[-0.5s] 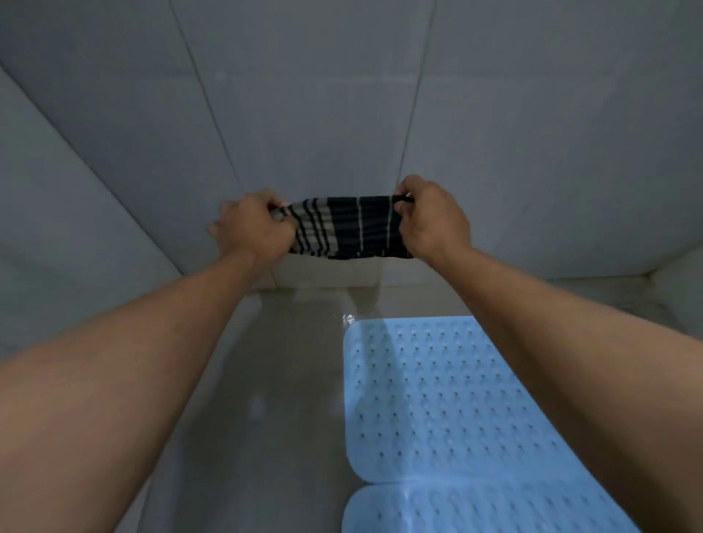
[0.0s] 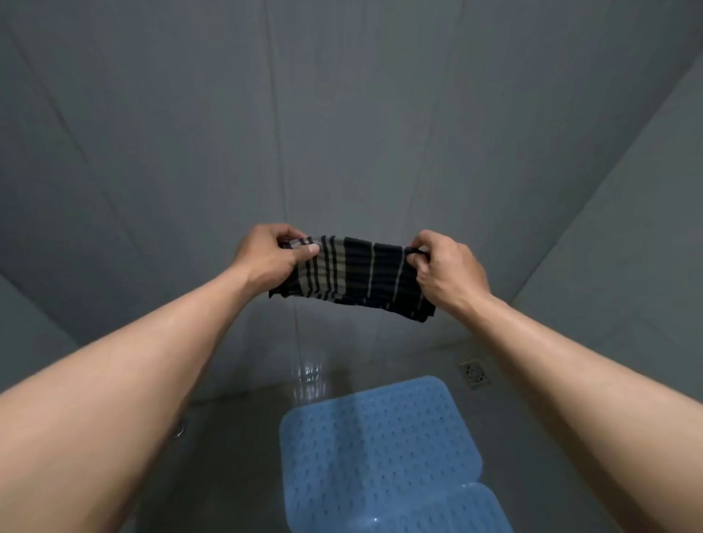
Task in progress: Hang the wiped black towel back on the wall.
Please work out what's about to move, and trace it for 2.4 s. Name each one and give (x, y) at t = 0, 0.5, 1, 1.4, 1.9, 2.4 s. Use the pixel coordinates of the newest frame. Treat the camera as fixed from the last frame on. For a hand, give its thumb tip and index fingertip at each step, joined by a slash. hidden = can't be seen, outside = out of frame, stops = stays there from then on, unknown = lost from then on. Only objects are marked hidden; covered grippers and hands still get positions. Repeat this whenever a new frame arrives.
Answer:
black striped towel: (354, 275) (628, 25) outside outside outside outside
left hand: (319, 246)/(309, 247) outside outside outside outside outside
right hand: (416, 249)/(410, 250) outside outside outside outside outside

